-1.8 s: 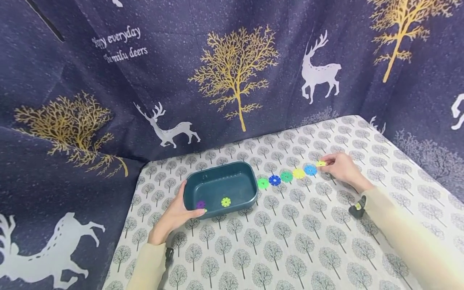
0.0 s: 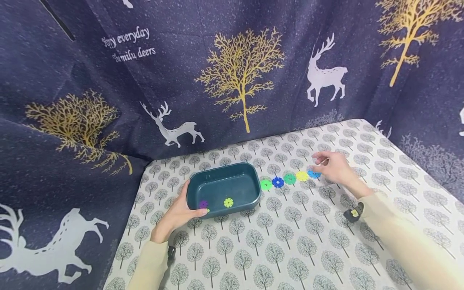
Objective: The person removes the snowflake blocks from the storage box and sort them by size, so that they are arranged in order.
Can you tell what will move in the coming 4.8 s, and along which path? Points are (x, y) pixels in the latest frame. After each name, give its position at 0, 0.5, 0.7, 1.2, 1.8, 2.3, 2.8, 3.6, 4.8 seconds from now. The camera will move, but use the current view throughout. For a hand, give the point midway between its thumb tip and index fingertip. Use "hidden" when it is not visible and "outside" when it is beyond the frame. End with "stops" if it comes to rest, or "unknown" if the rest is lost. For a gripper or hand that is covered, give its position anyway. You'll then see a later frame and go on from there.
right hand: (311, 163) (282, 170) (267, 175) (237, 185) (229, 194) (227, 199) (227, 202) stops

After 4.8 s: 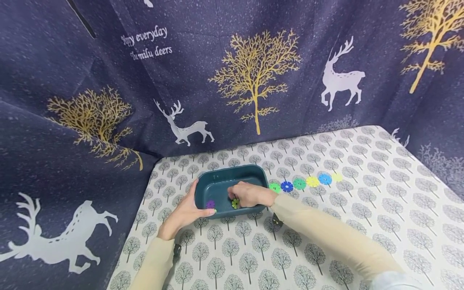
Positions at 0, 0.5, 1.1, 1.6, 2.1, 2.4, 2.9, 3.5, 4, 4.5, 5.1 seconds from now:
small yellow snowflake block: (236, 204) (236, 204) (235, 197) (243, 193) (262, 185) (277, 182) (302, 178) (327, 171) (343, 169) (350, 171) (348, 174)
right hand: (236, 205) (235, 206) (233, 200) (240, 195) (260, 188) (275, 184) (300, 180) (325, 173) (341, 170) (346, 173) (345, 175)

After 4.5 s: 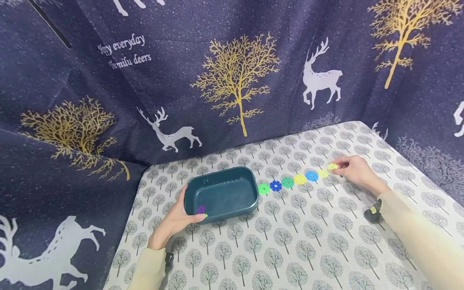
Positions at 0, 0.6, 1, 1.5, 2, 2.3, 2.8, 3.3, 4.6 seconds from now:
right hand: (331, 168) (330, 171) (329, 171) (329, 171) (329, 167) (318, 164) (287, 170) (251, 178) (208, 213)

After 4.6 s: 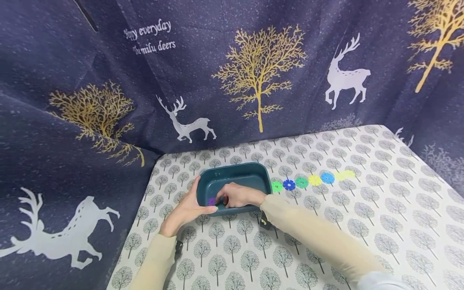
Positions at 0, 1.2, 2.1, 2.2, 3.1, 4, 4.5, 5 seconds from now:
purple snowflake block: (212, 202) (212, 201) (213, 201) (213, 200) (220, 195) (249, 182) (278, 177) (310, 173)
right hand: (220, 207) (209, 204) (212, 203) (213, 204) (218, 197) (248, 184) (276, 180) (308, 175)

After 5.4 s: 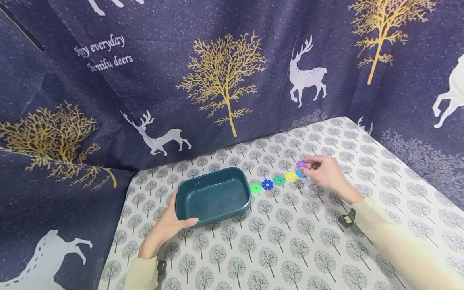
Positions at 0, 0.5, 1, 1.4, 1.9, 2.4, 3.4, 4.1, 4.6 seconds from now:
purple snowflake block: (302, 164) (321, 161) (330, 159) (331, 162) stops
right hand: (302, 167) (321, 162) (329, 161) (331, 163) (328, 163) (330, 160) (257, 168) (214, 195) (199, 210)

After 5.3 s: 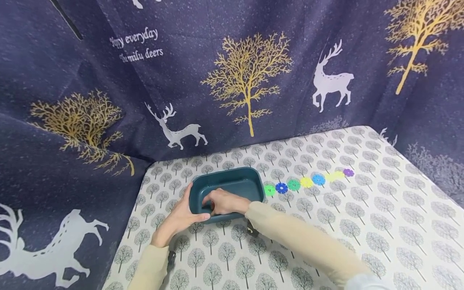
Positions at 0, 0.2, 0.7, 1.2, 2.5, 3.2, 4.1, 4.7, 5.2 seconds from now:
small yellow snowflake block: hidden hidden hidden hidden (218, 202) (246, 189) (301, 168) (338, 158) (361, 157)
right hand: (204, 212) (204, 213) (206, 216) (207, 216) (215, 205) (244, 192) (299, 169) (336, 159) (360, 159)

